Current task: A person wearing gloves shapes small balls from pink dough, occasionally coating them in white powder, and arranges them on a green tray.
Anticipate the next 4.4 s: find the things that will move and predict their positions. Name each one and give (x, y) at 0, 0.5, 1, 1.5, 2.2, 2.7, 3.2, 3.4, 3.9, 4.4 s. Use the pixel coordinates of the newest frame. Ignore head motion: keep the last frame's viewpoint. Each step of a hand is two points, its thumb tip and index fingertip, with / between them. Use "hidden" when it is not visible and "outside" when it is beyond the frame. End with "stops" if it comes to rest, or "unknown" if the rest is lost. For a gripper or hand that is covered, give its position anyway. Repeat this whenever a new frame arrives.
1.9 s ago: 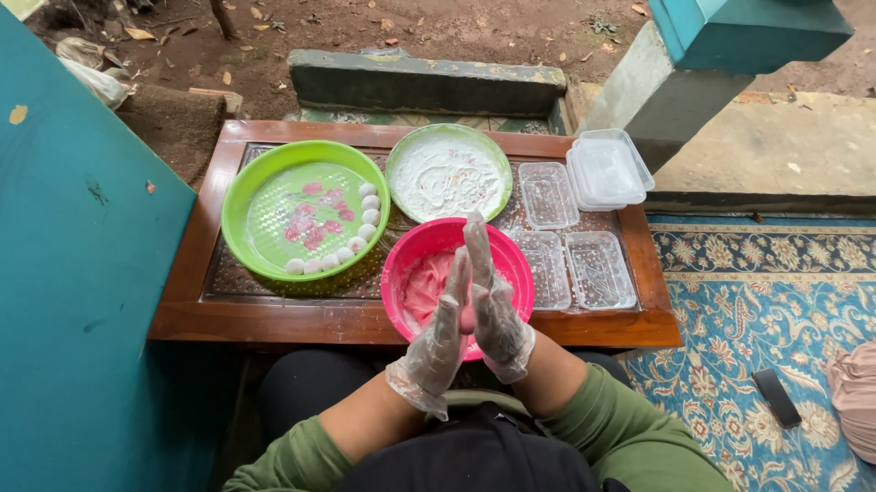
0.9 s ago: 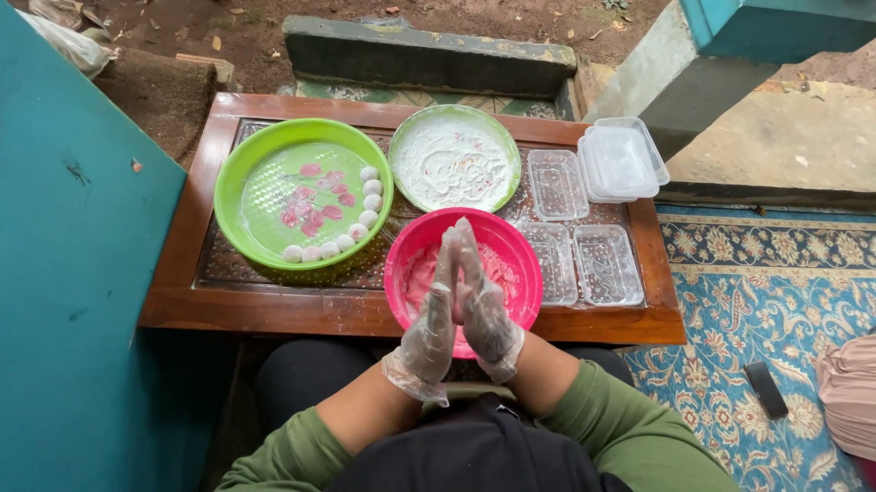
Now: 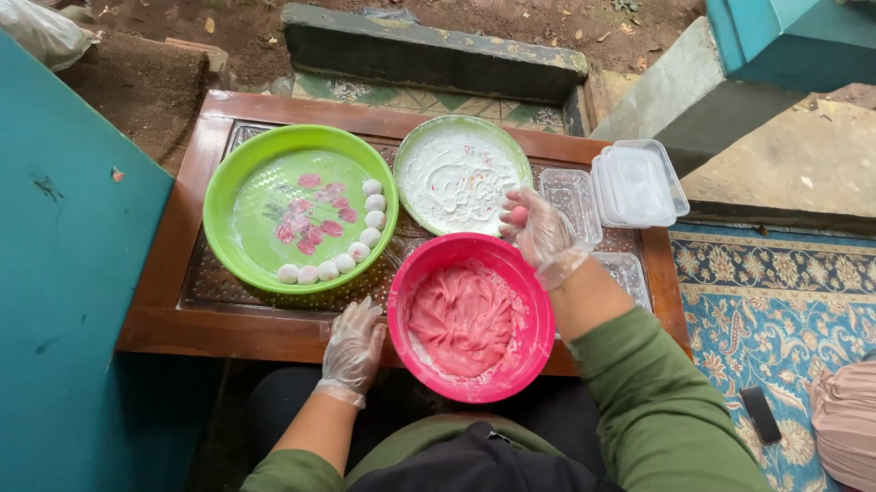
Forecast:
small pink dough ball: (517, 216) (470, 204) (473, 183) hidden hidden hidden hidden hidden hidden (488, 219)
left hand: (383, 327)/(379, 307) (393, 320)/(379, 289) stops
right hand: (524, 189)/(508, 196) (496, 174)/(497, 175) (499, 175)/(487, 171) (452, 209)/(445, 184) (455, 218)/(444, 196) (446, 196)/(439, 172) (463, 175)/(467, 150) (455, 205)/(445, 182) (465, 194)/(461, 172) (508, 195)/(508, 193)

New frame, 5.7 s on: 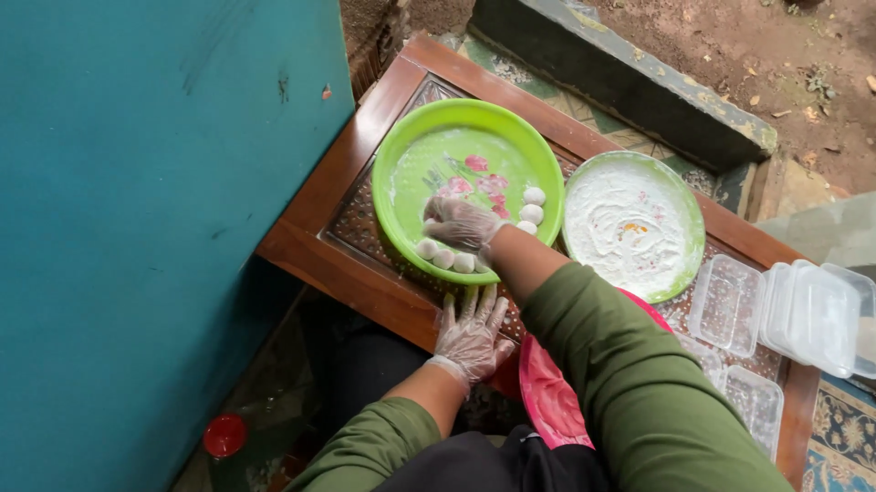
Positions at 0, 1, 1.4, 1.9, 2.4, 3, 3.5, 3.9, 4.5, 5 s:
small pink dough ball: (430, 225) (410, 238) stops
stretchy piece of pink dough: hidden hidden hidden hidden hidden hidden (754, 417) (745, 451) (645, 428) (632, 408)
left hand: (512, 343)/(503, 299) (503, 339)/(496, 295) (496, 334)/(493, 288) (526, 413)/(538, 382) (546, 446)/(535, 420) (549, 447)/(536, 418) (567, 473)/(552, 434) (585, 409)/(598, 384) (379, 233)/(384, 209) (416, 272)/(400, 274)
right hand: (429, 232)/(428, 224) (421, 217)/(421, 207) (593, 317)/(582, 300) (561, 367)/(567, 335) (565, 353)/(564, 348) (573, 366)/(570, 360) (731, 424)/(734, 390) (730, 461)/(752, 426) (638, 434)/(638, 407) (623, 415)/(621, 389)

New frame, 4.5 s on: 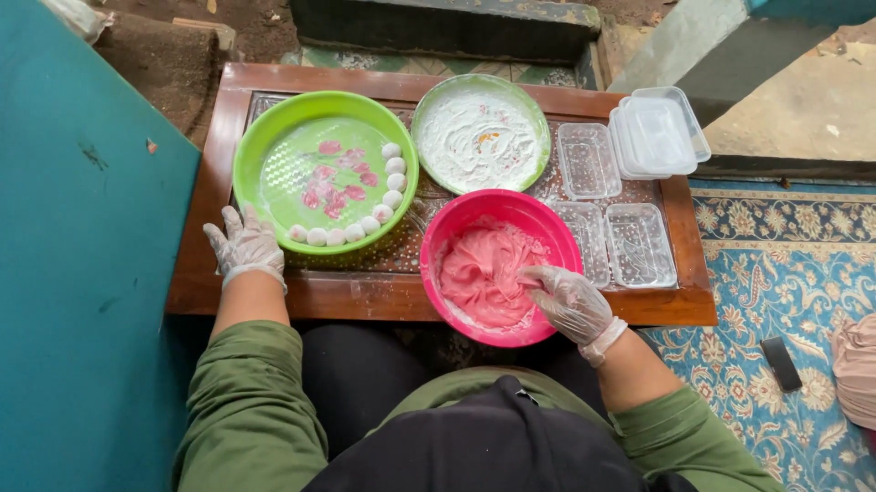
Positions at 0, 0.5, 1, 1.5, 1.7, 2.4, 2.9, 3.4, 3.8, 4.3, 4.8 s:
round green flowered tray: (326, 172) (312, 180) (326, 195) (332, 193) (332, 192) (332, 194) (335, 195) (346, 202) stops
stretchy piece of pink dough: (528, 280) (519, 273) (519, 277) (529, 273) (528, 271) (519, 273) (530, 261) (529, 262) (528, 276) (560, 266) (612, 266)
left hand: (262, 242)/(260, 221) (310, 258)/(302, 267) (388, 246)/(382, 250) (360, 287)/(345, 273) (350, 279)/(341, 280) (412, 240)/(400, 246) (380, 265)/(379, 265) (510, 285)/(500, 236) (538, 283)/(520, 281) (501, 288)/(502, 280) (513, 269)/(494, 229)
right hand: (524, 288)/(517, 268) (514, 282)/(508, 263) (511, 282)/(506, 263) (519, 279)/(513, 257) (514, 281)/(510, 259) (513, 280)/(507, 260) (527, 270)/(520, 243) (527, 270)/(524, 243) (525, 284)/(521, 250) (552, 277)/(545, 261) (606, 278)/(602, 245)

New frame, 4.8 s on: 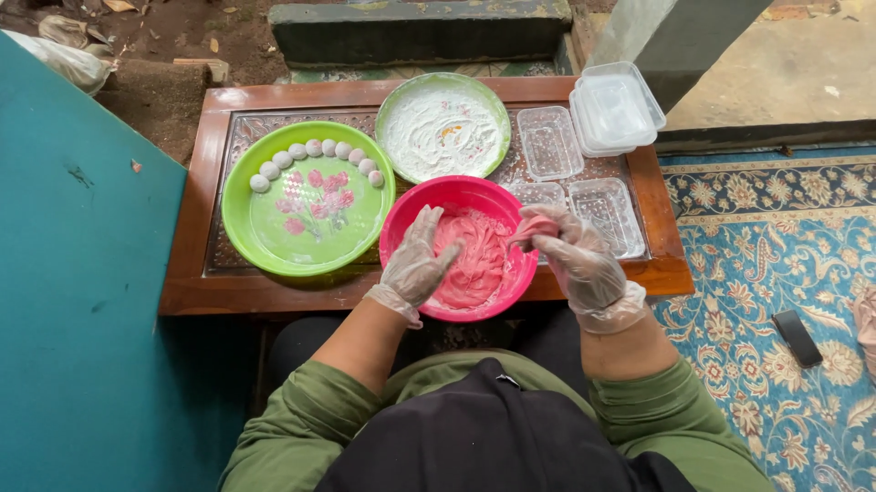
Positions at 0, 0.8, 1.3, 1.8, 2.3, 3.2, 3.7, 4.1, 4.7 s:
stretchy piece of pink dough: (535, 227) (447, 262) (472, 244) (460, 276) (454, 275) (452, 269) (450, 278) (461, 265) (453, 282)
left hand: (457, 244)/(441, 209) (441, 238)/(444, 226) (426, 235)/(460, 228) (458, 262)/(467, 267) (465, 270)/(470, 231) (458, 282)/(456, 272) (463, 278)/(468, 280) (435, 275)/(441, 279) (454, 277)/(450, 291)
right hand: (529, 239)/(524, 208) (448, 273)/(445, 233) (463, 243)/(462, 232) (452, 278)/(438, 255) (451, 281)/(442, 258) (453, 277)/(443, 247) (445, 287)/(440, 274) (491, 261)/(482, 252) (448, 301)/(442, 261)

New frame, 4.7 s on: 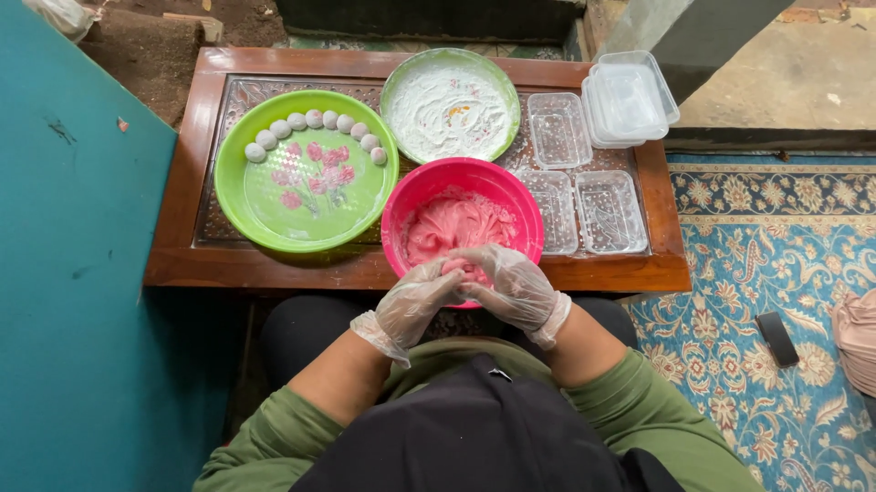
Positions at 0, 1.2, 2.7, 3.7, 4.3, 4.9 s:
left hand: (465, 264)/(460, 278) (472, 255)/(488, 261) (456, 264)/(454, 273) (473, 265)/(475, 267) (457, 259)/(472, 255) (467, 267)/(464, 270)
right hand: (457, 288)/(451, 247) (460, 279)/(460, 271) (482, 271)/(477, 267) (455, 281)/(458, 276) (450, 277)/(438, 253) (452, 286)/(448, 274)

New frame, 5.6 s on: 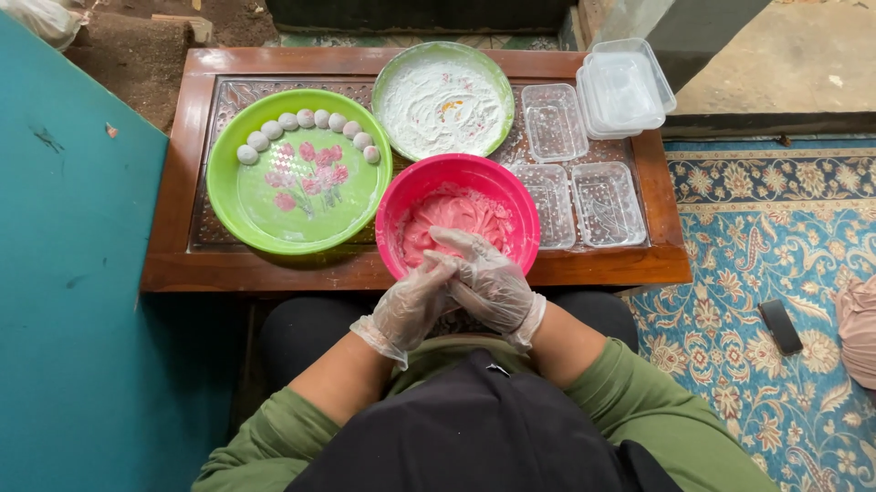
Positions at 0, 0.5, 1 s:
left hand: (444, 261)/(451, 255) (467, 262)/(464, 271) (425, 249)/(470, 264)
right hand: (440, 281)/(427, 251) (445, 285)/(446, 275) (457, 268)/(449, 247)

